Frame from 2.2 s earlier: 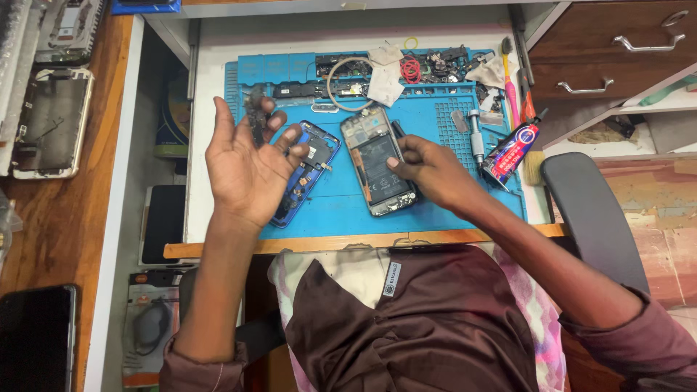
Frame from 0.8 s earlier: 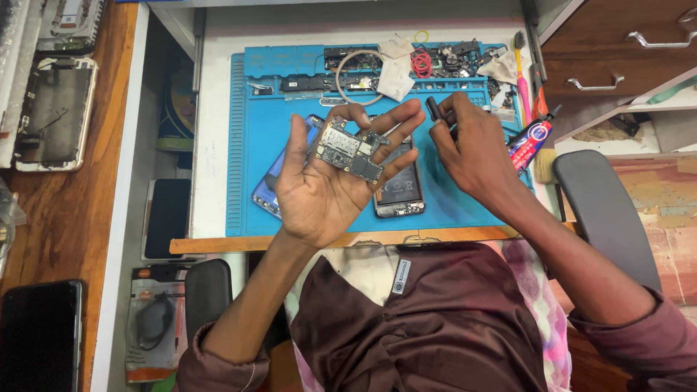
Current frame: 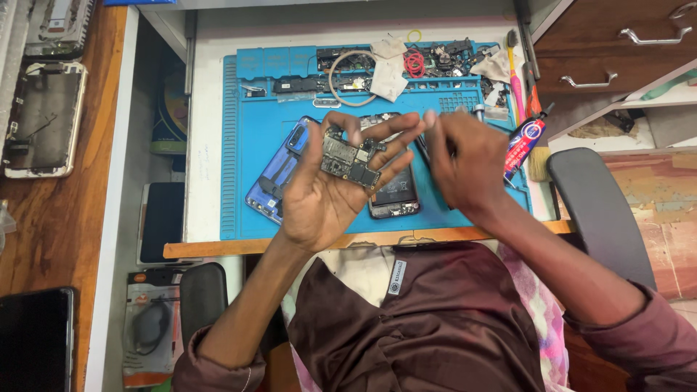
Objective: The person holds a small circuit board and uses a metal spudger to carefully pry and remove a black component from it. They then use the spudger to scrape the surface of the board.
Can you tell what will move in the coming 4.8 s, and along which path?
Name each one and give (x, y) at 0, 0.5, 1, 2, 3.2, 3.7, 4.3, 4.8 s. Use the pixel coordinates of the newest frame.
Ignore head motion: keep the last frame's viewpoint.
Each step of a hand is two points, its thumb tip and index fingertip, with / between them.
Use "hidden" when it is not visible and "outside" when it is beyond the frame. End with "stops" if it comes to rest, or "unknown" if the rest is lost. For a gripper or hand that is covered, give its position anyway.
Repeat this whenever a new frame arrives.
small circuit board: (350, 159) (339, 169) (353, 149) (353, 163) (391, 201) (383, 198) (377, 198) (366, 175)
thin metal spudger blade: (253, 89) (253, 89) (253, 89) (253, 89) (253, 89) hidden hidden (422, 150)
left hand: (308, 121)/(355, 145) (371, 164)/(377, 166) (361, 173)/(347, 159) (373, 181)/(352, 136) (403, 218)/(385, 175) (394, 214)/(379, 172) (388, 223)/(376, 174) (384, 194)/(370, 139)
right hand: (428, 117)/(441, 142) (364, 189)/(370, 189) (385, 165)/(384, 174) (397, 138)/(378, 162) (261, 95)/(268, 93) (255, 91)/(258, 87) (263, 95)/(262, 79) (428, 173)/(415, 149)

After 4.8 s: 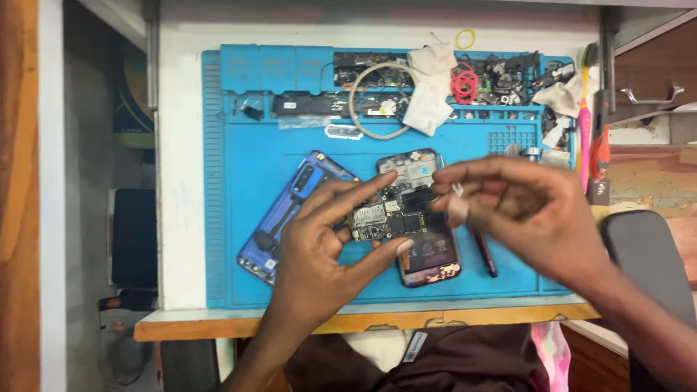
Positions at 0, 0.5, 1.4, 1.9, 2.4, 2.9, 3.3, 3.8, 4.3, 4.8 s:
small circuit board: (387, 218) (413, 227) (410, 214) (404, 219) (387, 208) (385, 207) (394, 217) (384, 238) (390, 243) (389, 243)
thin metal spudger blade: (456, 191) (470, 197) (444, 213) (430, 221) (449, 211) (436, 208) (414, 220) (410, 245) stops
left hand: (407, 245)/(394, 171) (402, 248)/(418, 178) (405, 241)/(404, 186) (409, 247)/(416, 194) (361, 166)/(400, 194) (358, 152)/(398, 185) (359, 156)/(411, 191) (341, 173)/(405, 209) (350, 179)/(431, 211) (359, 190)/(390, 231)
right hand: (456, 208)/(444, 175) (458, 215)/(455, 182) (438, 238)/(435, 206) (448, 229)/(440, 210) (457, 217)/(457, 186) (445, 217)/(440, 195) (426, 230)/(423, 211) (425, 256)/(428, 234) (426, 264)/(429, 245) (424, 260)/(428, 239)

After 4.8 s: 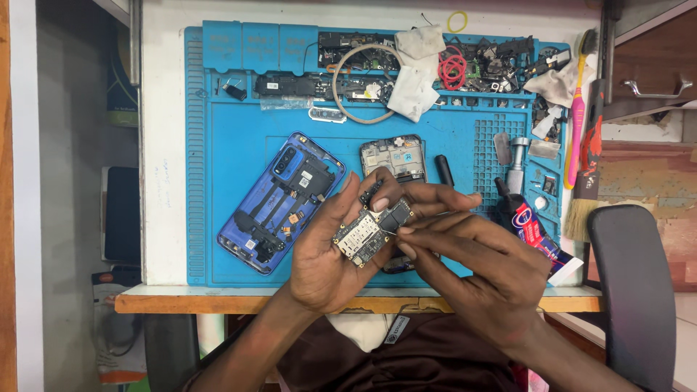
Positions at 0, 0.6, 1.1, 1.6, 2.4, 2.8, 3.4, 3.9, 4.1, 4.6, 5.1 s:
left hand: (343, 174)/(372, 217) (354, 187)/(368, 221) (353, 177)/(370, 211) (355, 178)/(368, 213) (354, 178)/(368, 210) (357, 180)/(412, 210) (357, 174)/(418, 200) (361, 168)/(408, 201) (362, 166)/(408, 198) (362, 167)/(399, 196) (363, 172)/(402, 202)

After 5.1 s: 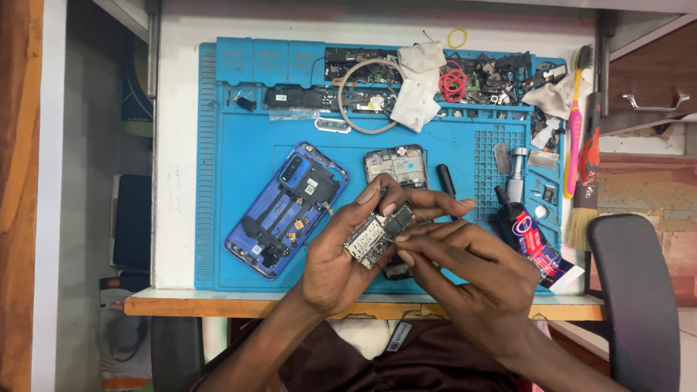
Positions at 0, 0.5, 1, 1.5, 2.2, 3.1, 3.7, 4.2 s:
left hand: (366, 181)/(404, 210) (367, 181)/(416, 204) (367, 185)/(432, 197) (369, 185)/(433, 196) (332, 182)/(417, 194) (326, 202)/(411, 227) (326, 192)/(410, 226) (338, 188)/(411, 223)

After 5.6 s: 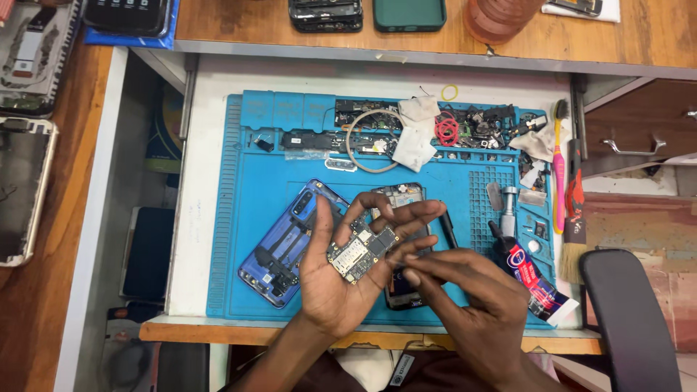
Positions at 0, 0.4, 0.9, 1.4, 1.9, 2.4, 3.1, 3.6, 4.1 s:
small circuit board: (362, 249) (367, 258) (367, 264) (365, 260) (372, 261) stops
left hand: (313, 194)/(387, 217) (321, 200)/(393, 225) (322, 205)/(399, 238) (323, 201)/(380, 245) (360, 216)/(371, 245) (358, 216)/(373, 238) (368, 217)/(387, 244) (369, 219)/(389, 245) (370, 217)/(379, 244)
right hand: (413, 276)/(416, 258) (413, 277)/(415, 255) (407, 287)/(407, 265) (410, 290)/(406, 276) (407, 289)/(401, 277) (412, 280)/(404, 276) (416, 275)/(410, 255) (413, 276)/(410, 259) (409, 280)/(410, 262)

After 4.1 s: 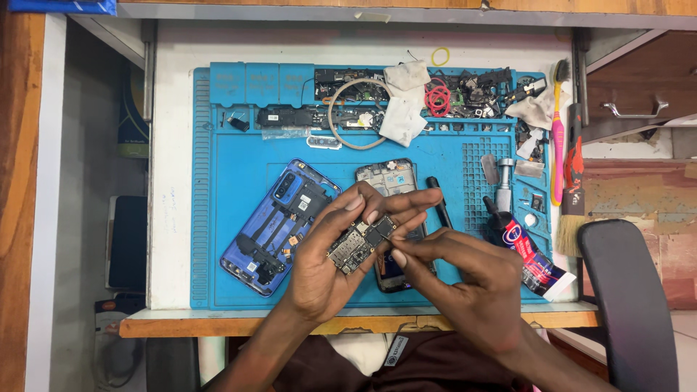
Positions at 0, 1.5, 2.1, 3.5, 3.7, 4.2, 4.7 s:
thin metal spudger blade: (388, 241) (389, 238) (406, 230) (408, 230) (412, 234) stops
left hand: (358, 196)/(369, 224) (353, 199)/(366, 227) (384, 245)/(381, 215) (391, 244)/(392, 225) (389, 245)/(393, 226) (391, 248)/(393, 228) (389, 243)/(383, 236)
right hand: (403, 259)/(403, 240) (409, 253)/(403, 233) (421, 242)/(414, 224) (427, 243)/(425, 225) (431, 244)/(432, 226) (430, 248)/(439, 231) (420, 251)/(426, 232)

